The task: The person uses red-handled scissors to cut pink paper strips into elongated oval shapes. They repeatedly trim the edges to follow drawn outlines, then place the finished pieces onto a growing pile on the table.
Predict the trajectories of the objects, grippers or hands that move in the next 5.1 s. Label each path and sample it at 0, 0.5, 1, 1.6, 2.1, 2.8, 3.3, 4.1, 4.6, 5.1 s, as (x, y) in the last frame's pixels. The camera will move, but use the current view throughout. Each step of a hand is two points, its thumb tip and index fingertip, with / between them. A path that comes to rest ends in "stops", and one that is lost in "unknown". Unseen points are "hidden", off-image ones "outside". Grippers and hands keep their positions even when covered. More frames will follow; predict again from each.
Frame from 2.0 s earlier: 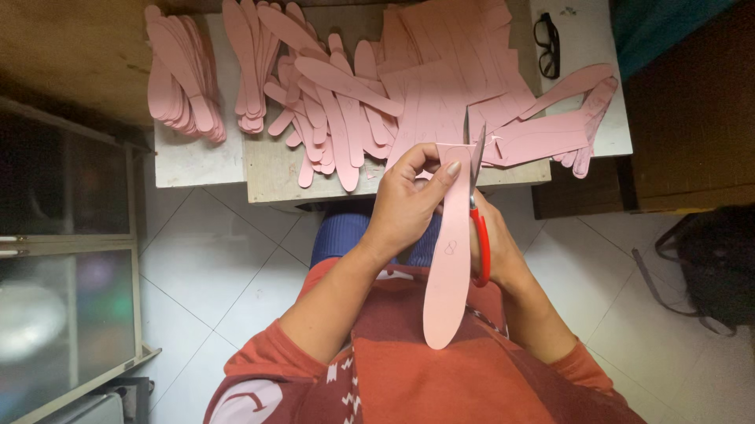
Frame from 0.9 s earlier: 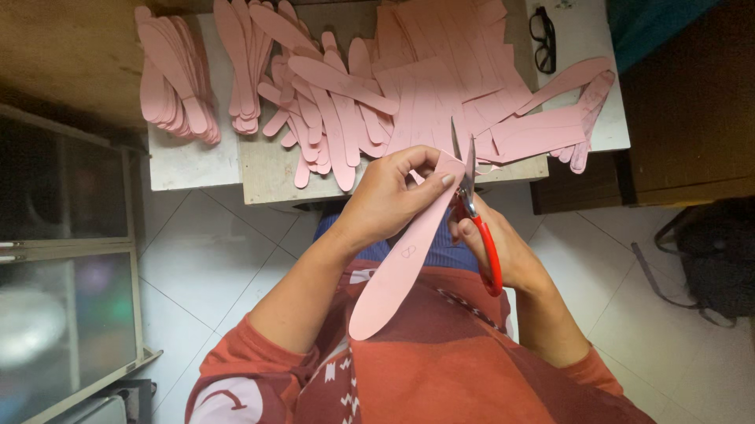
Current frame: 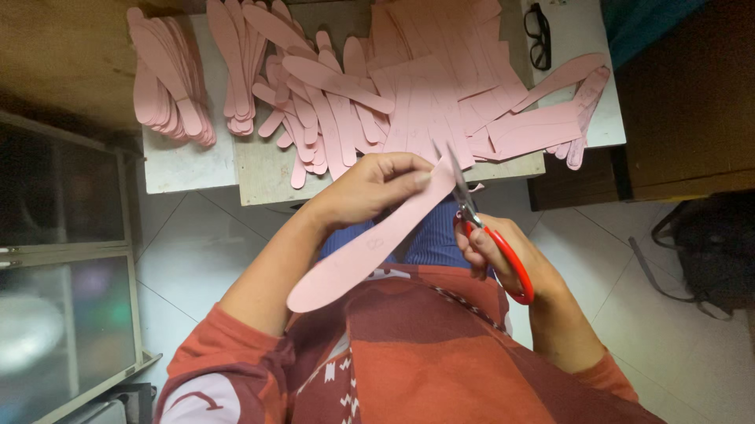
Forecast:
red-handled scissors: (474, 220) (460, 202) (464, 209) (459, 217) (451, 211) (449, 219) (447, 224) (448, 228) stops
pink paper oval cutout: (373, 243) (354, 168) (349, 176) (337, 145) (355, 122) (364, 103) (376, 91) (380, 96) (400, 108) (391, 120)
left hand: (429, 178)/(442, 179) (438, 159)/(445, 149) (437, 170)/(444, 173) (421, 167)/(431, 168) (436, 172)/(422, 147) (425, 181)/(419, 142) (419, 184)/(414, 131) (401, 163)/(379, 127) (415, 176)/(396, 141) (393, 157)/(378, 126)
right hand: (472, 228)/(467, 248) (460, 213)/(426, 213) (470, 225)/(427, 209) (467, 225)/(443, 244) (449, 227)/(424, 199) (448, 230)/(428, 235) (442, 236)/(442, 251) (439, 234)/(448, 256) (435, 235)/(440, 247) (436, 237)/(451, 259)

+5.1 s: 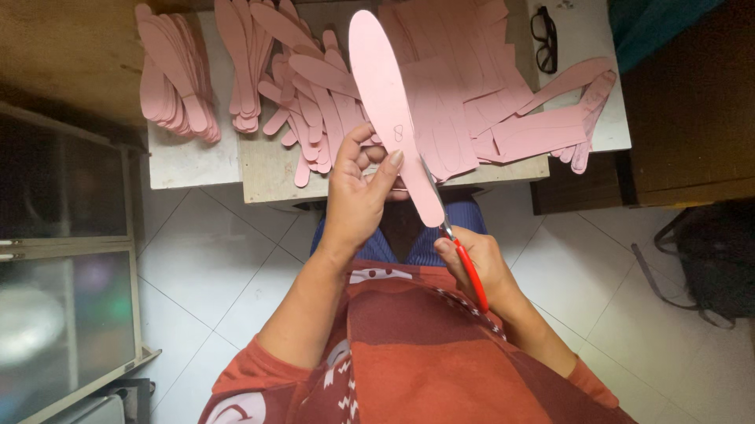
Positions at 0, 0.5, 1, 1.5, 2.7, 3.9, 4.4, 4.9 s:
red-handled scissors: (449, 232) (461, 237) (459, 239) (459, 234) (461, 217) (447, 218) (452, 224) (444, 229)
pink paper oval cutout: (395, 120) (421, 146) (414, 144) (427, 179) (436, 190) (330, 94) stops
pink paper strip with drawn outlines: hidden hidden hidden hidden (407, 110) (407, 110) (422, 128) (360, 67)
left hand: (397, 157)/(382, 126) (421, 179)/(409, 149) (418, 174)/(404, 143) (424, 181)/(408, 148) (434, 189)/(420, 156) (415, 173)/(381, 117) (416, 167)/(383, 124) (393, 132)/(388, 109)
right hand: (438, 239)/(453, 260) (437, 241)/(421, 209) (437, 232)/(441, 246) (434, 248)/(425, 214) (439, 231)/(437, 219) (429, 221)/(448, 244) (435, 227)/(444, 250) (430, 240)/(424, 236)

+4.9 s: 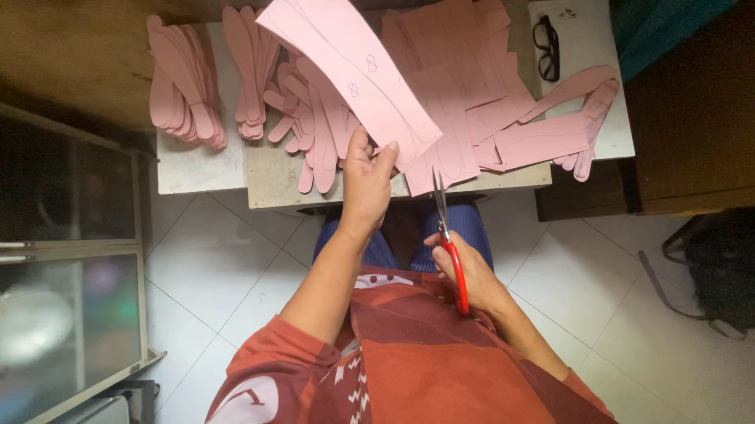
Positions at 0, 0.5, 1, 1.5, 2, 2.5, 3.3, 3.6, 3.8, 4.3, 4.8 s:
red-handled scissors: (446, 236) (452, 239) (454, 239) (457, 238) (458, 238) (460, 233) (461, 237) (451, 241) (453, 239) (459, 233) (461, 233)
pink paper strip with drawn outlines: (360, 78) (403, 96) (400, 97) (416, 112) (415, 110) (425, 120) (415, 127) (414, 132) (421, 142) (431, 153) (432, 155)
left hand: (395, 139)/(390, 117) (413, 178)/(411, 146) (415, 176)/(408, 144) (422, 179)/(413, 143) (421, 179)/(413, 145) (421, 180)/(410, 142) (414, 172)/(403, 138) (409, 169)/(397, 133) (413, 179)/(403, 142) (428, 189)/(419, 154) (427, 190)/(419, 153)
right hand: (432, 247)/(426, 242) (436, 253)/(434, 247) (442, 247)/(452, 266) (446, 246)/(438, 253) (447, 243)/(457, 270) (454, 235)/(444, 259) (453, 242)/(459, 273) (458, 247)/(434, 269) (460, 244)/(435, 264) (455, 236)/(442, 258) (459, 237)/(451, 265)

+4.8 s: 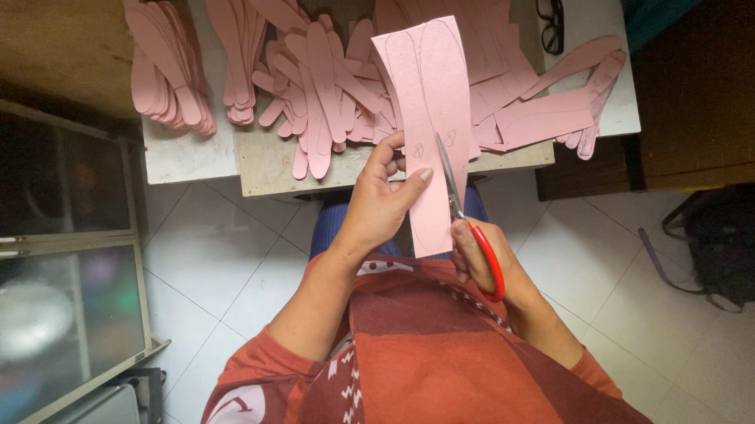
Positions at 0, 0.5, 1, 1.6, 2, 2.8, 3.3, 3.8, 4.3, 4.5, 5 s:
red-handled scissors: (461, 217) (463, 225) (462, 221) (460, 223) (460, 223) (458, 223) (458, 217) (457, 215) (457, 196) stops
pink paper strip with drawn outlines: (432, 137) (429, 150) (440, 174) (436, 175) (438, 204) (435, 202) (440, 221) (438, 217) (443, 227) (443, 227) (438, 221)
left hand: (426, 173)/(417, 135) (415, 154)/(406, 122) (430, 176)/(422, 143) (420, 156)/(416, 133) (422, 168)/(409, 138) (417, 162)/(410, 139) (423, 160)/(419, 147) (423, 156)/(418, 141) (433, 160)/(430, 147) (433, 159)/(430, 147) (431, 153)/(429, 142)
right hand: (459, 220)/(451, 249) (457, 240)/(455, 256) (452, 228)/(439, 221) (449, 233)/(446, 236) (441, 243)/(436, 227) (443, 232)/(444, 238) (439, 236)/(436, 221) (436, 233)/(439, 230) (430, 222)/(430, 191) (431, 221)/(429, 195) (446, 199)/(439, 199)

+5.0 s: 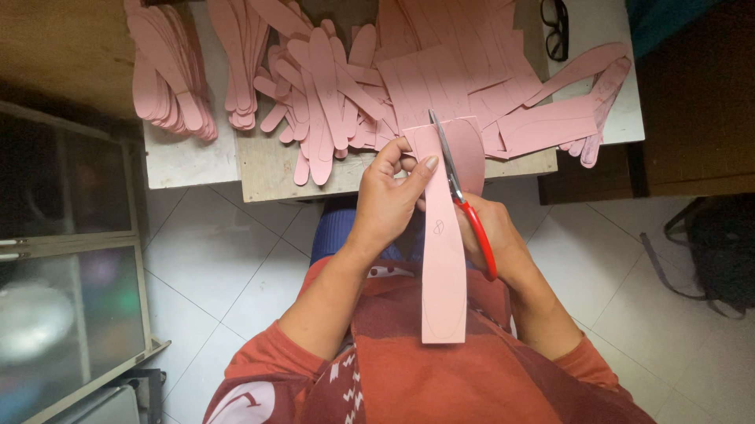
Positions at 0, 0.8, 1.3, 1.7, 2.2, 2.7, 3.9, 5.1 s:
red-handled scissors: (461, 200) (461, 149) (450, 200) (454, 204) (454, 205) (457, 219) (457, 210) (453, 216)
pink paper strip with drawn outlines: (440, 228) (404, 177) (402, 253) (409, 254) (405, 255) (371, 257) (350, 198) (337, 172)
left hand: (433, 160)/(432, 149) (424, 96)/(430, 77) (424, 178)/(430, 154) (430, 181)/(433, 156) (428, 182)/(434, 160) (416, 189)/(426, 168) (431, 174)/(432, 148) (440, 171)/(430, 149)
right hand: (449, 207)/(441, 205) (449, 135)/(429, 160) (444, 224)/(424, 177) (444, 222)/(426, 190) (452, 221)/(426, 219) (451, 230)/(454, 246) (460, 229)/(425, 210) (450, 232)/(427, 214)

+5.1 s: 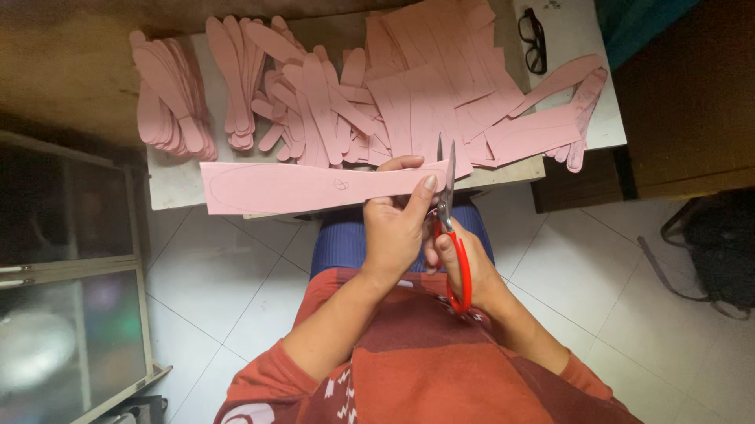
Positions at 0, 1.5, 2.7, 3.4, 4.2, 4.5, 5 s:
red-handled scissors: (446, 224) (458, 244) (457, 234) (459, 242) (461, 235) (461, 232) (462, 221)
pink paper strip with drawn outlines: (333, 185) (347, 111) (400, 94) (420, 123) (411, 129) (415, 134) (409, 138)
left hand: (431, 180)/(420, 160) (420, 194)/(404, 151) (424, 179)/(414, 154) (425, 191)/(419, 165) (426, 197)/(417, 170) (431, 200)/(423, 176) (431, 199)/(422, 177)
right hand: (443, 238)/(422, 223) (456, 263)/(453, 269) (445, 243)/(449, 262) (441, 249)/(424, 219) (436, 240)/(419, 227) (441, 237)/(426, 221) (449, 222)/(425, 235)

